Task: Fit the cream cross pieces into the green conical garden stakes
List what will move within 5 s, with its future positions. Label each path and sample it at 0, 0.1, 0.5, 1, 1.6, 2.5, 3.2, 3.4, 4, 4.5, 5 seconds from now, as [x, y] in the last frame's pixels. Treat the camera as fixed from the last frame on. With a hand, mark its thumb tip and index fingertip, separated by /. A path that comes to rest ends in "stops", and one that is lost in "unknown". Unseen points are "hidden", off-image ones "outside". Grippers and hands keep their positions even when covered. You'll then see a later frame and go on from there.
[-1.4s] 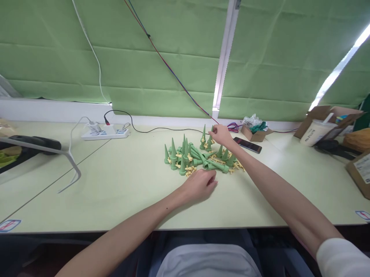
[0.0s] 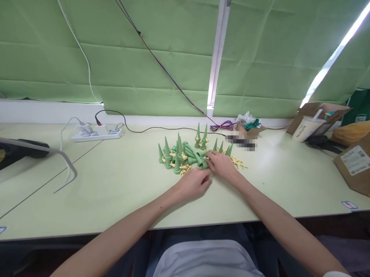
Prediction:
green conical garden stake: hidden hidden [211, 165] [210, 164] [206, 165] [207, 168] [206, 171] [203, 165] stops
left hand: [209, 180]/[202, 184] [209, 180]/[202, 184] [209, 174]/[204, 178] [211, 171]/[208, 169] [212, 173]/[201, 176] [210, 169]/[205, 177] [209, 174]/[198, 179] [205, 169]/[198, 175] [203, 170]/[198, 173] [208, 167]/[202, 165] [208, 163]/[200, 163]
right hand: [207, 160]/[206, 158] [207, 159]/[206, 158] [208, 154]/[207, 153] [209, 153]/[206, 148] [205, 157]/[203, 151] [206, 155]/[202, 150] [210, 153]/[205, 151] [211, 156]/[205, 153] [216, 159]/[207, 154] stops

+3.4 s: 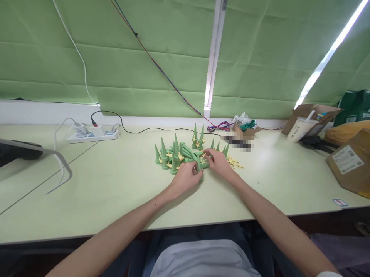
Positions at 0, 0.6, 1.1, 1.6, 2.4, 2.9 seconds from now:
left hand: [202, 170]/[194, 175] [200, 170]/[195, 173] [204, 167]/[198, 166] [204, 163]/[196, 163] [211, 178]/[205, 186] [211, 179]/[204, 187]

